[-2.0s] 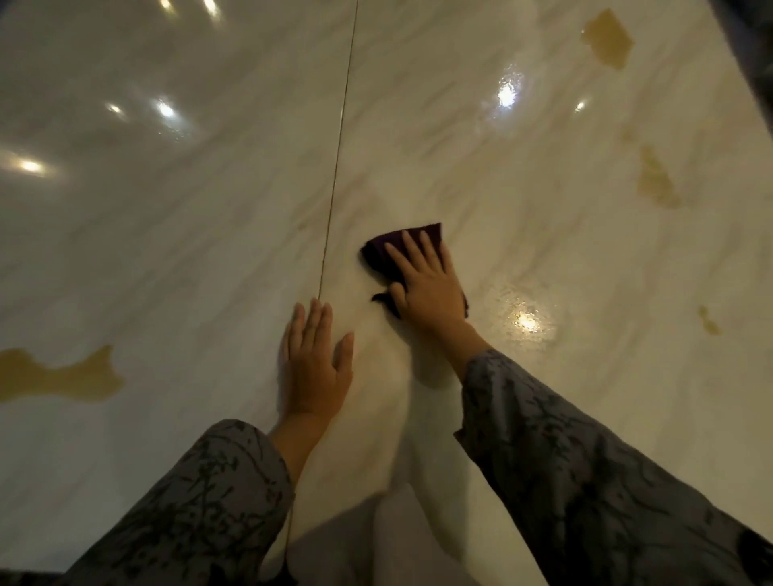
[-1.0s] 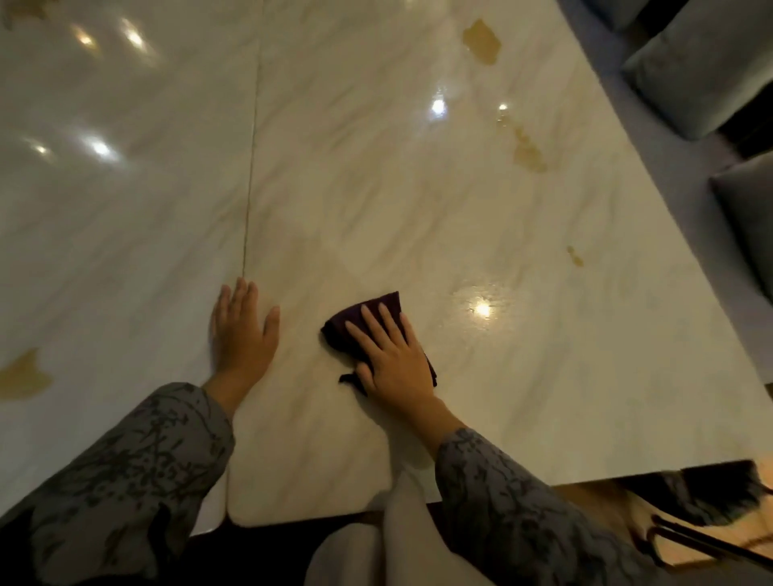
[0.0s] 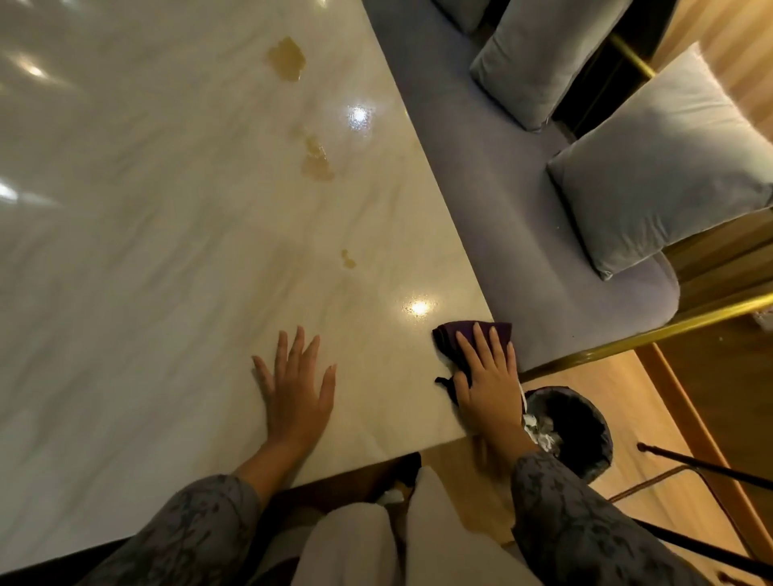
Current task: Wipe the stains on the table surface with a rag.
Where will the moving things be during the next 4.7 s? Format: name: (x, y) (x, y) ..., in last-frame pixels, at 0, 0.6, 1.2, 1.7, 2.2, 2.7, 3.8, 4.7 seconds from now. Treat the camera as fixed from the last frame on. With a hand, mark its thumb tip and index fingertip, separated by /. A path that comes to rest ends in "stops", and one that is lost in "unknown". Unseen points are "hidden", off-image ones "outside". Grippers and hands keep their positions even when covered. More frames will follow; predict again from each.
dark purple rag: (477, 360) (394, 282) (342, 263) (407, 202) (317, 211) (324, 132) (290, 117) (391, 117)
left hand: (331, 365)/(315, 340) (283, 312)/(261, 298) (248, 268)/(235, 257) (253, 245)/(237, 232) (253, 244)/(239, 236) (241, 219)/(224, 208) stops
right hand: (459, 367)/(462, 334) (384, 274)/(386, 259) (327, 281)/(321, 254) (379, 205)/(397, 186) (309, 215)/(307, 199) (307, 133)/(314, 120) (267, 123)/(278, 106) (369, 117)/(388, 107)

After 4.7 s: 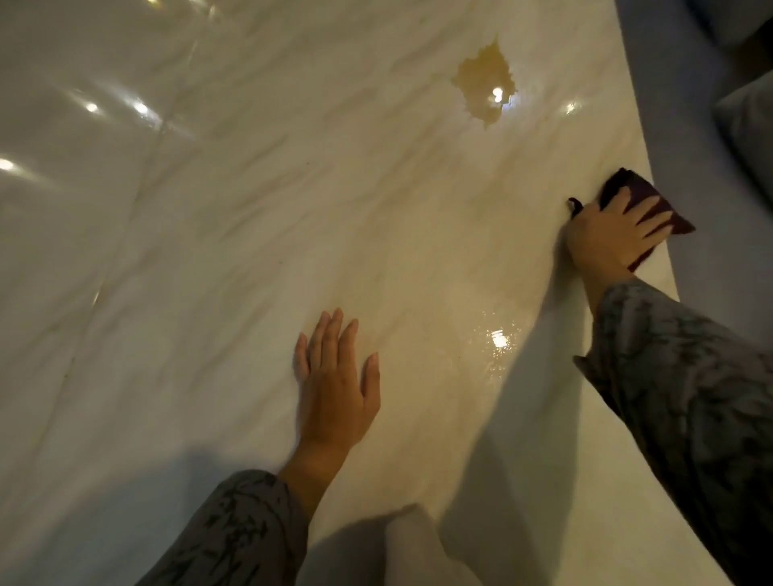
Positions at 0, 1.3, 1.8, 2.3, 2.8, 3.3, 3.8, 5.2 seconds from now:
dark purple rag: (632, 217) (528, 349) (588, 496) (454, 427) (277, 336) (479, 488) outside (108, 445)
left hand: (369, 355)/(351, 324) (363, 354)/(346, 328) (262, 476)/(248, 439) (245, 483)/(236, 444) (247, 485)/(238, 437) (251, 486)/(240, 436) (205, 513)/(198, 454) (15, 454)/(29, 419)
right hand: (594, 210)/(628, 197) (494, 363)/(509, 322) (556, 513)/(570, 461) (400, 411)/(446, 393) (250, 358)/(253, 317) (439, 488)/(473, 443) outside/(304, 573) (78, 484)/(98, 427)

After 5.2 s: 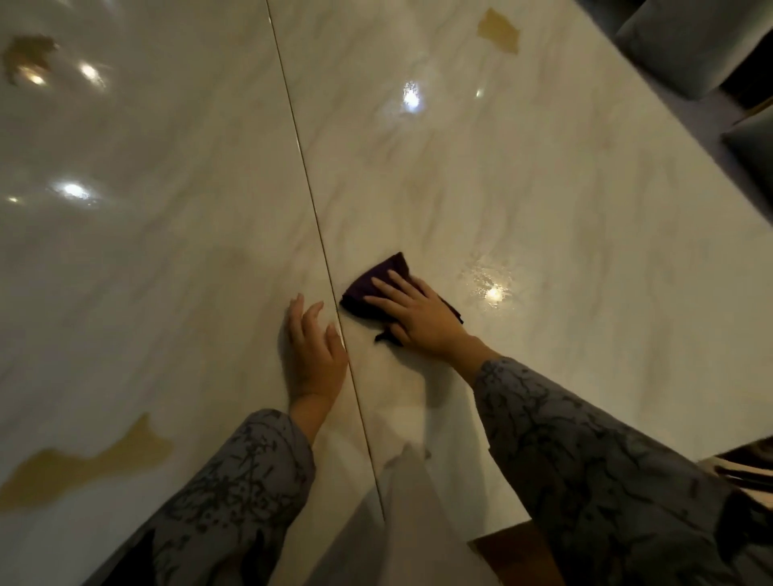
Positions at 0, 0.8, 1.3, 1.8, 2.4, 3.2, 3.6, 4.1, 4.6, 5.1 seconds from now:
dark purple rag: (393, 296) (531, 419) (397, 320) (360, 341) (385, 497) (303, 493) (311, 493) (136, 559) (160, 545) (176, 448)
left hand: (328, 325)/(320, 305) (339, 418)/(328, 384) (325, 418)/(322, 381) (303, 406)/(308, 378) (290, 450)/(295, 413) (228, 498)/(245, 456) (153, 557)/(183, 505) outside outside outside
right hand: (388, 323)/(371, 296) (503, 428)/(515, 390) (362, 328)/(385, 295) (332, 355)/(342, 317) (354, 507)/(381, 463) (274, 528)/(283, 471) (270, 488)/(314, 451) (86, 570)/(144, 516) (131, 550)/(167, 511) (158, 453)/(200, 427)

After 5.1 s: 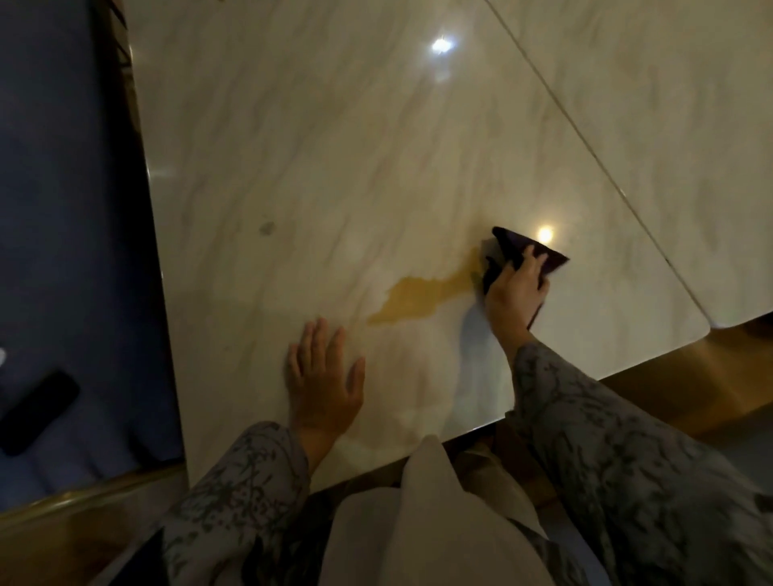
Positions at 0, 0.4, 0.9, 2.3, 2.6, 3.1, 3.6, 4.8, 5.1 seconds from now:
dark purple rag: (521, 265) (393, 310) (415, 289) (355, 346) (422, 350) (325, 399) (435, 391) (232, 348) (226, 281)
left hand: (355, 358)/(337, 332) (340, 352)/(329, 330) (334, 354)/(322, 328) (220, 359)/(234, 339) (221, 359)/(237, 340) (223, 360)/(236, 341) (222, 361)/(237, 342) (186, 282)/(214, 257) (188, 237)/(216, 219)
right hand: (515, 265)/(534, 249) (381, 315)/(381, 290) (397, 312)/(394, 281) (335, 369)/(352, 336) (392, 344)/(423, 323) (315, 435)/(314, 393) (407, 382)/(441, 365) (181, 332)/(238, 322) (185, 280)/(224, 263)

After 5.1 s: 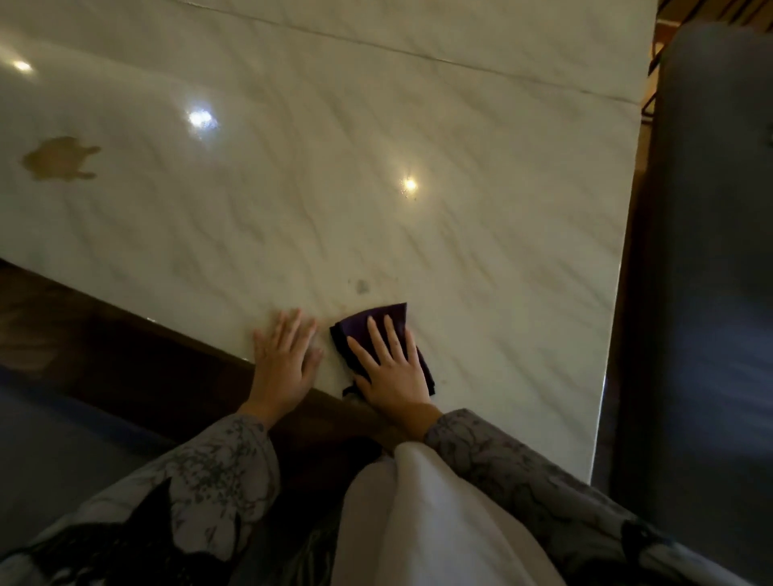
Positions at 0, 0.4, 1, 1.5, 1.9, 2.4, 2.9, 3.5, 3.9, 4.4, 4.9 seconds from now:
dark purple rag: (379, 348) (500, 325) (448, 347) (497, 334) (491, 336) (353, 336) (322, 251) (441, 324) (333, 239) (273, 166) (390, 188)
left hand: (318, 348)/(315, 321) (316, 343)/(308, 315) (324, 342)/(309, 314) (446, 331)/(424, 305) (514, 345)/(507, 316) (373, 345)/(382, 322) (340, 256)/(347, 240) (447, 345)/(471, 331) (347, 245)/(357, 232) (295, 163)/(291, 148) (410, 196)/(416, 176)
right hand: (356, 376)/(358, 342) (475, 326)/(491, 301) (444, 374)/(432, 338) (512, 339)/(516, 311) (560, 353)/(558, 318) (445, 317)/(449, 293) (431, 286)/(443, 265) (522, 332)/(543, 325) (410, 267)/(430, 253) (431, 204)/(454, 191) (433, 198)/(455, 185)

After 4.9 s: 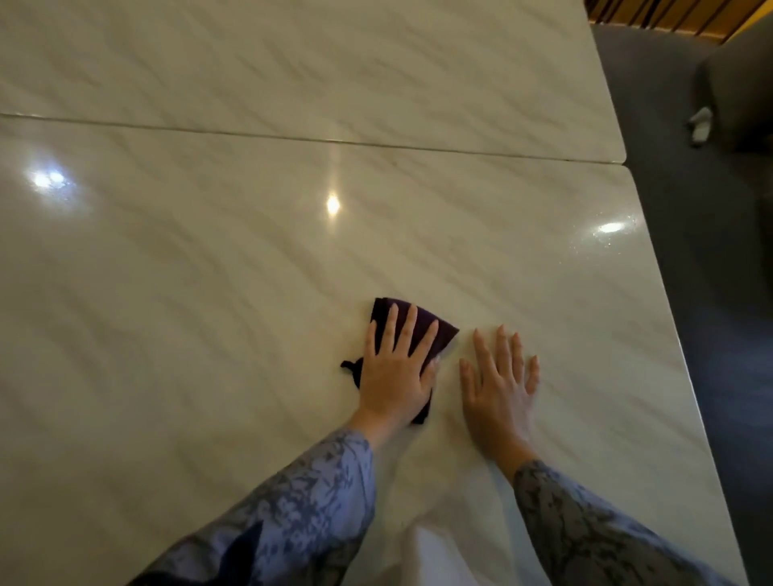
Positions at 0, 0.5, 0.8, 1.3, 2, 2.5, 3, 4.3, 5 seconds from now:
dark purple rag: (402, 350) (346, 278) (283, 330) (310, 226) (411, 204) (250, 176) (233, 212) (211, 353) (491, 439)
left hand: (434, 360)/(430, 325) (373, 280)/(364, 256) (317, 326)/(286, 304) (341, 219)/(317, 198) (435, 210)/(432, 188) (278, 170)/(262, 150) (267, 202)/(237, 183) (244, 344)/(219, 317) (529, 463)/(515, 415)
right hand: (469, 363)/(485, 331) (468, 363)/(480, 332) (457, 328)/(465, 302) (435, 266)/(442, 241) (438, 262)/(444, 235) (436, 263)/(441, 238) (436, 264)/(442, 240) (430, 384)/(447, 347) (565, 515)/(576, 473)

